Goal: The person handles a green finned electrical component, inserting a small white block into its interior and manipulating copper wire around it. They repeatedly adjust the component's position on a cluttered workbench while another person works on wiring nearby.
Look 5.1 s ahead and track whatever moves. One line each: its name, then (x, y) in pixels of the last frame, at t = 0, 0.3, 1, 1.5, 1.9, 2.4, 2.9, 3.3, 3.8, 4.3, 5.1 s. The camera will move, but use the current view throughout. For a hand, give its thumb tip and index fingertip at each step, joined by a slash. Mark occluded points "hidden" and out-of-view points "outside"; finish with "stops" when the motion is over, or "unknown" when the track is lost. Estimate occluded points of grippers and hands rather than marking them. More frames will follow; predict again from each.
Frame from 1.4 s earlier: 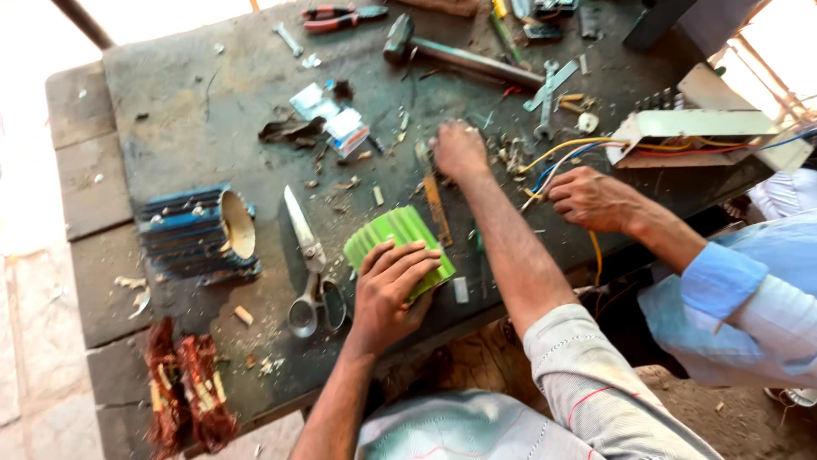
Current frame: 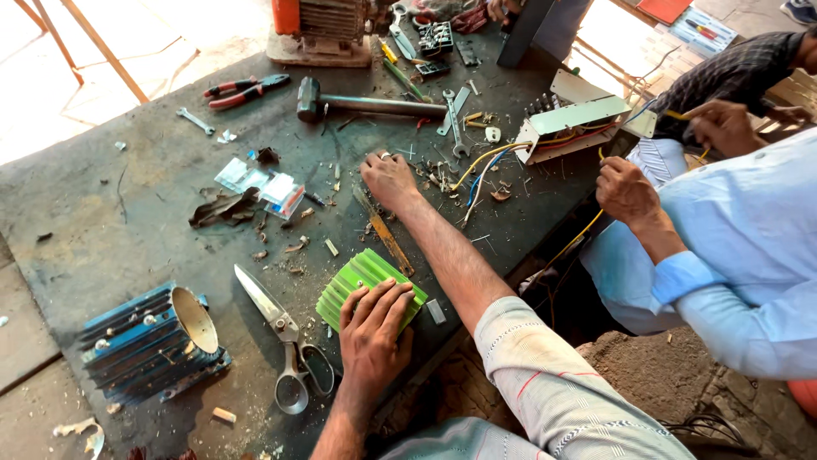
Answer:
thin copper wire: hidden hidden (416, 344) (403, 380) (406, 371) (404, 391) (420, 367) (402, 366) hidden hidden (456, 393)
left hand: (401, 320)/(408, 292) (407, 319)/(404, 291) (373, 347)/(381, 325) (350, 351)/(360, 337) (345, 365)/(354, 348) (327, 367)/(337, 348) (366, 371)/(376, 349) (358, 348)/(365, 335) (379, 364)/(382, 341) (391, 385)/(399, 377) (424, 391)/(422, 374)
right hand: (376, 177)/(369, 173) (361, 172)/(362, 173) (447, 330)/(438, 323) (470, 336)/(444, 331) (536, 336)/(456, 325) (589, 364)/(473, 329) (576, 316)/(478, 300) (469, 348)/(435, 328) (448, 365)/(437, 373) (471, 406)/(447, 407) (559, 412)/(507, 407)

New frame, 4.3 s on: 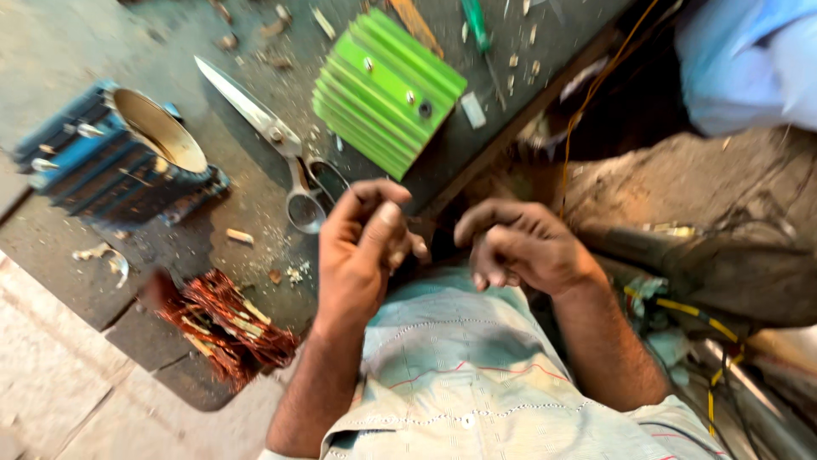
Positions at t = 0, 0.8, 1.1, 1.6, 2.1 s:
green finned motor housing: (388, 93) (388, 93) (388, 93) (404, 128) hidden
thin copper wire: hidden (481, 218) (505, 215) (551, 208) hidden
left hand: (396, 210)/(406, 200) (440, 216)/(438, 195) (442, 205)/(439, 186) (420, 201)/(410, 171) unknown
right hand: (500, 234)/(469, 234) (612, 240)/(542, 233) (567, 245)/(555, 232) (625, 221)/(613, 209) (627, 213)/(617, 199)

